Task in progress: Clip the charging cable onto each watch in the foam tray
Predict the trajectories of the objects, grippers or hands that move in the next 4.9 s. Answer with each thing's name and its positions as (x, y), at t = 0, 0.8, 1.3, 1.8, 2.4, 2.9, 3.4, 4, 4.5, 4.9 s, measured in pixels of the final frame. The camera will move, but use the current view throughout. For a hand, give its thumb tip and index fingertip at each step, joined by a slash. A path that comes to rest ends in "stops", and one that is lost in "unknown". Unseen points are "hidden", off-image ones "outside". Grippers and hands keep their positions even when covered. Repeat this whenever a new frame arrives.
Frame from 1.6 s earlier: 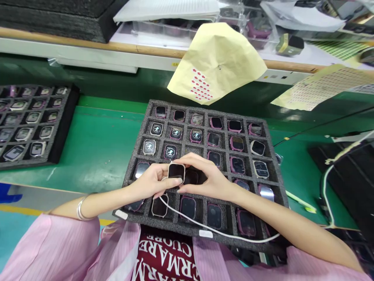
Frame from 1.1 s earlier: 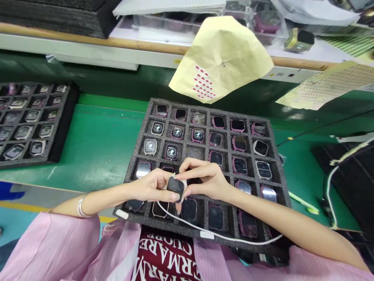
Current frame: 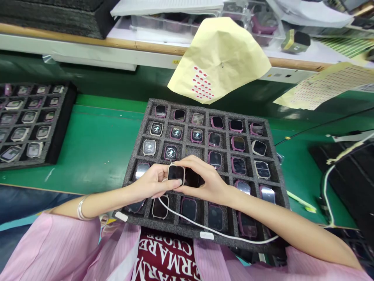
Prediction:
black charging clip with white cable: (172, 179) (170, 177) (176, 176) (173, 177) (172, 188) (175, 191) (172, 194) (172, 188) (177, 179) (201, 181)
silver smartwatch: (176, 174) (174, 173) (184, 170) (179, 173) (177, 183) (178, 188) (172, 189) (176, 183) (180, 172) (266, 161)
left hand: (184, 182)/(179, 183) (187, 188)/(184, 181) (185, 192)/(185, 183) (186, 179)/(184, 178) (180, 190)/(179, 194) (180, 197)/(180, 201) (180, 198)/(178, 204) (178, 193)/(178, 197) (186, 178)/(182, 181) (215, 197)/(206, 193)
right hand: (177, 187)/(174, 166) (178, 178)/(170, 160) (185, 181)/(179, 160) (179, 180)/(173, 162) (185, 188)/(173, 173) (184, 196)/(172, 174) (193, 211)/(176, 184) (182, 194)/(174, 174) (177, 195)/(172, 166) (270, 175)/(282, 153)

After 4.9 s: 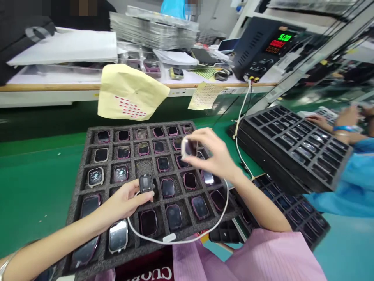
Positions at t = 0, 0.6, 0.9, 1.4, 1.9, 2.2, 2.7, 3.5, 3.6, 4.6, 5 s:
black charging clip with white cable: (146, 183) (153, 179) (154, 172) (151, 176) (150, 178) (151, 180) (154, 172) (167, 172) (167, 172) (163, 176) (163, 177)
silver smartwatch: (188, 148) (211, 149) (216, 155) stops
purple smartwatch: (163, 164) (163, 164) (164, 161) (155, 172) (154, 175) (154, 175) (164, 159) stops
purple smartwatch: (182, 162) (182, 162) (182, 162) (182, 162) (182, 162) (182, 162) (182, 162) (183, 160) (184, 159) (166, 172) (166, 173)
left hand: (157, 192)/(155, 192) (165, 187)/(161, 186) (164, 181)/(162, 176) (162, 179)/(162, 175) (161, 177)/(159, 179) (160, 177)/(158, 180) (162, 178)/(162, 175) (179, 183)/(174, 178) (178, 183)/(173, 179) (173, 175)/(171, 176) (175, 176)/(169, 179)
right hand: (184, 157)/(185, 140) (208, 148)/(206, 145) (163, 170)/(164, 159) (159, 180)/(154, 167) (157, 184)/(149, 165) (157, 186)/(150, 166) (164, 166)/(160, 152) (184, 167)/(178, 157) (184, 163)/(180, 155) (168, 179)/(161, 167) (168, 185)/(161, 165)

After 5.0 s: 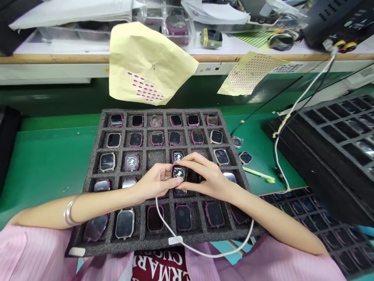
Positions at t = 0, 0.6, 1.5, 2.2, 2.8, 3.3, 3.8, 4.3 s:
purple smartwatch: (179, 173) (180, 177) (205, 157) stops
silver smartwatch: (221, 156) (221, 156) (225, 157) (185, 175) (179, 173) (181, 173) (180, 176) (179, 178)
left hand: (191, 180)/(182, 179) (188, 184)/(186, 180) (191, 191)/(187, 180) (192, 193)/(190, 179) (191, 180)/(185, 179) (191, 182)/(184, 183) (192, 182)/(185, 181) (186, 185)/(189, 179)
right hand: (180, 186)/(175, 163) (179, 190)/(176, 165) (221, 164)/(212, 150) (190, 183)/(184, 168) (183, 181)/(174, 165) (184, 182)/(176, 167) (180, 184)/(176, 169) (180, 187)/(177, 170)

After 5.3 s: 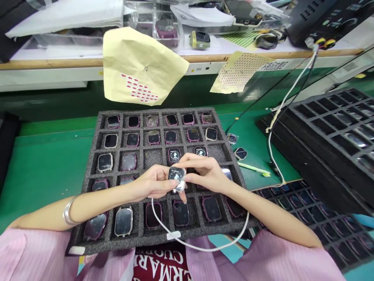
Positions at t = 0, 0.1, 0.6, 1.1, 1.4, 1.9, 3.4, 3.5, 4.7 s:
black charging clip with white cable: (173, 179) (172, 181) (172, 175) (177, 173) (177, 176) (182, 197) (168, 193) (167, 193) (172, 189)
silver smartwatch: (176, 176) (176, 177) (177, 170) (219, 156) stops
purple smartwatch: (226, 174) (226, 174) (226, 174) (226, 174) (229, 179) (230, 181) (174, 189) (172, 190) (223, 174)
left hand: (181, 181)/(182, 187) (180, 180)/(181, 187) (183, 175)/(181, 174) (185, 192)/(182, 183) (185, 195)/(182, 186) (192, 224)/(184, 205) (178, 197)/(180, 187) (179, 196)/(180, 185) (180, 206)/(180, 193)
right hand: (183, 178)/(173, 166) (182, 178)/(173, 166) (174, 185)/(169, 161) (223, 162)/(217, 146) (231, 190)/(223, 172) (225, 191)/(226, 175) (173, 198)/(170, 180) (172, 199)/(170, 180) (218, 185)/(217, 166)

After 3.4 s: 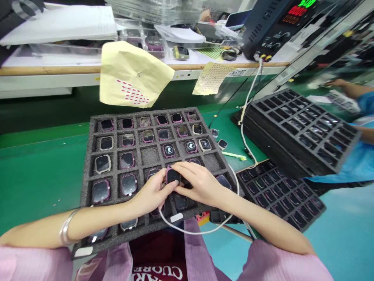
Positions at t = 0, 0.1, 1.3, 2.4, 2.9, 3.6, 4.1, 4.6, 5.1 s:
black charging clip with white cable: (168, 180) (168, 180) (172, 177) (163, 179) (163, 180) (166, 183) (155, 181) (154, 183) (152, 181)
purple smartwatch: (173, 176) (172, 177) (211, 157) (212, 162) stops
purple smartwatch: (195, 168) (195, 168) (195, 168) (166, 175) (167, 177) (169, 180) (193, 167) stops
purple smartwatch: (179, 171) (179, 171) (179, 171) (179, 171) (179, 171) (179, 171) (179, 171) (175, 176) (157, 180)
left hand: (178, 180)/(178, 174) (179, 180)/(178, 173) (181, 188)/(178, 179) (178, 182)/(176, 174) (176, 179)/(173, 179) (175, 183)/(173, 181) (165, 192)/(162, 186) (164, 201)/(161, 190) (164, 189)/(162, 179)
right hand: (174, 184)/(169, 168) (173, 185)/(169, 169) (208, 166)/(205, 151) (168, 184)/(162, 170) (167, 187)/(164, 171) (169, 188)/(165, 172) (194, 173)/(186, 160) (171, 184)/(175, 173) (156, 189)/(153, 174)

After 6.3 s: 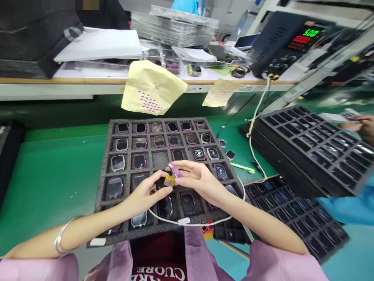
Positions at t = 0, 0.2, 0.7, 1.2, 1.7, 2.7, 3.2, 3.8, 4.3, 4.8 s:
black charging clip with white cable: (166, 175) (164, 177) (154, 183) (153, 197) (156, 175) (158, 185) (157, 184) (159, 187) stops
purple smartwatch: (174, 173) (172, 175) (170, 191) (168, 212) (179, 189) (161, 181) (160, 180) (161, 182) stops
left hand: (172, 188)/(173, 182) (170, 187)/(171, 189) (162, 193)/(168, 191) (165, 211)/(158, 192) (169, 189)/(158, 162) (170, 189)/(169, 182) (168, 183)/(169, 179) (169, 186)/(168, 184) stops
right hand: (176, 180)/(171, 163) (174, 182)/(169, 165) (175, 208)/(164, 181) (181, 245)/(160, 205) (191, 191)/(171, 189) (165, 188)/(156, 175) (163, 187)/(155, 173) (163, 192)/(156, 174) stops

